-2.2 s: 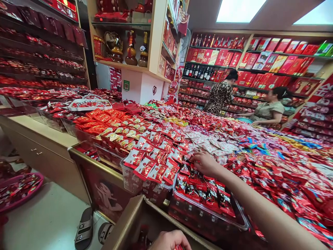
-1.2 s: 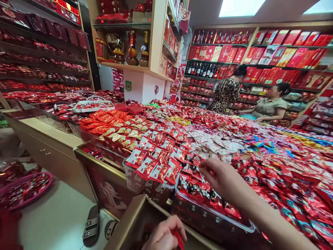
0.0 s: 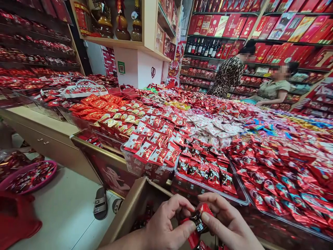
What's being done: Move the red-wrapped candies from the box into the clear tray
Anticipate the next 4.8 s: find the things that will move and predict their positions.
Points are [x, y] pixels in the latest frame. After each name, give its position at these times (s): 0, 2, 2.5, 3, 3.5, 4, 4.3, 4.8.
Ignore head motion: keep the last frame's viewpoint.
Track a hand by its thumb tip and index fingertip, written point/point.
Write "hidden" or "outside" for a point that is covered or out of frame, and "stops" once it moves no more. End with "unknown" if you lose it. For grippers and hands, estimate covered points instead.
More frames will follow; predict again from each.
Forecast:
red and black wrapped candy: hidden hidden hidden [216, 215] [210, 220] [211, 183] [200, 166] [203, 173]
red and black wrapped candy: hidden hidden hidden [183, 213] [190, 239] [185, 230] [181, 225] [179, 220]
left hand: [192, 225]/[193, 214] [187, 221]/[194, 219] [194, 229]/[200, 224] [191, 205]/[193, 200] [203, 228]/[197, 229] [196, 215]/[193, 216] [193, 215]/[190, 215] [192, 212]/[191, 213]

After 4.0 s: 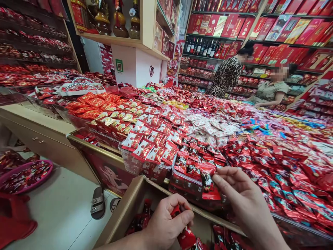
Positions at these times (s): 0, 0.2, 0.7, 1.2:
red and black wrapped candy: [208, 181] [198, 165] [200, 171] hidden
red and black wrapped candy: [182, 228] [178, 223] [177, 218] [183, 215]
left hand: [193, 213]/[190, 214] [190, 213]/[187, 213] [189, 210]/[188, 211] [189, 205]/[188, 207]
right hand: [215, 176]/[218, 173] [201, 160]/[204, 161] [198, 162]/[200, 166] [187, 220]/[191, 233]

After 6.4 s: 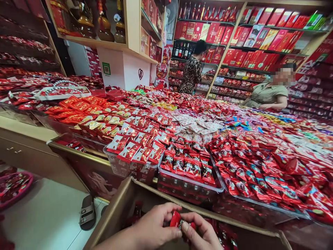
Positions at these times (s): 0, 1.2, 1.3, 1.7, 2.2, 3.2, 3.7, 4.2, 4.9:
red and black wrapped candy: [180, 223] [186, 227] [202, 205] [202, 171] [199, 172] stops
red and black wrapped candy: hidden hidden hidden hidden hidden hidden hidden [180, 234] [185, 225]
left hand: [181, 237]/[184, 212] [185, 225]/[185, 209] [182, 218]/[184, 206] [177, 227]/[182, 223] [177, 231]/[183, 229] [176, 239]/[184, 236] [177, 240]/[184, 238] outside/[184, 220] [187, 239]/[196, 223]
right hand: [183, 221]/[180, 220] [195, 224]/[198, 229] [208, 207]/[212, 210] [206, 168]/[207, 171] [205, 174]/[203, 175] [190, 162]/[176, 161] unknown

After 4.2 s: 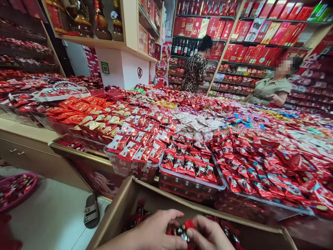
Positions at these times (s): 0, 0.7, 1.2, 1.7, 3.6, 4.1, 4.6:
red and black wrapped candy: [182, 231] [187, 222] [214, 157] [212, 161] hidden hidden hidden
left hand: [184, 247]/[186, 218] [189, 237]/[198, 221] [183, 227]/[186, 222] [180, 231]/[186, 226] unknown
right hand: [185, 228]/[190, 239] [194, 218]/[190, 223] [220, 155]/[216, 159] [213, 165]/[210, 162] [187, 142]/[182, 143] unknown

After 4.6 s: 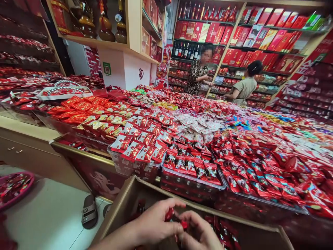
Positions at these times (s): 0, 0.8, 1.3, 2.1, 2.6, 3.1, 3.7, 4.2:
red and black wrapped candy: [181, 228] [187, 222] [205, 175] [193, 155] hidden hidden hidden hidden
red and black wrapped candy: [170, 215] [172, 243] [162, 218] [168, 206] [171, 199] [181, 201] [181, 207] [177, 198]
left hand: [185, 233]/[186, 207] [182, 234]/[176, 232] [176, 197]/[172, 210] unknown
right hand: [178, 232]/[177, 223] [196, 217]/[194, 206] [207, 181]/[212, 185] [191, 152]/[194, 153] [179, 199]/[181, 193] [189, 201]/[187, 207] [188, 216]/[186, 213] [187, 216]/[184, 210]

